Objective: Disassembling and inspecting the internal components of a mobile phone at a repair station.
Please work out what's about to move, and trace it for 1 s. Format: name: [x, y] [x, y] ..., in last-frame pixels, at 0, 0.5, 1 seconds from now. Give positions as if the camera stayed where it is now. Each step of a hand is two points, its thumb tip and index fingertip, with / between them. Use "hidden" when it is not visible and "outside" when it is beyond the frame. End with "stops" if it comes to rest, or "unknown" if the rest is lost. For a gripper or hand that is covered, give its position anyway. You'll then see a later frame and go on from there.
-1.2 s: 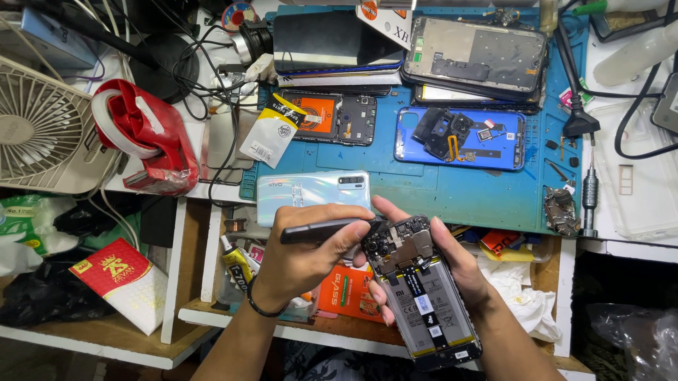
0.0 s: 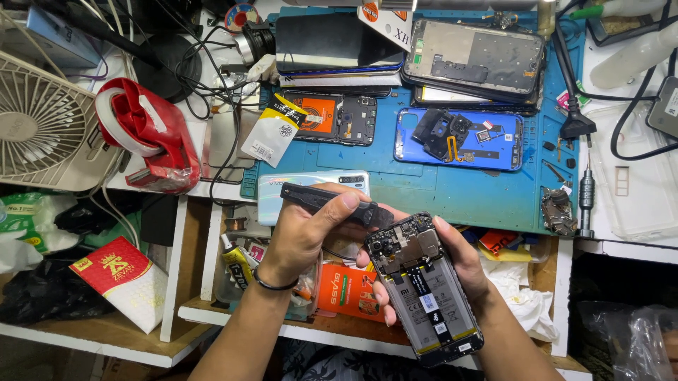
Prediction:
opened smartphone with exposed battery: [423, 288] [434, 278] [440, 270]
black phone back cover: [334, 205] [286, 221] [355, 271]
left hand: [354, 198]/[368, 203] [304, 200]/[312, 210] [369, 281]/[351, 238]
right hand: [431, 218]/[365, 205] [461, 209]/[390, 192] [477, 206]/[405, 183]

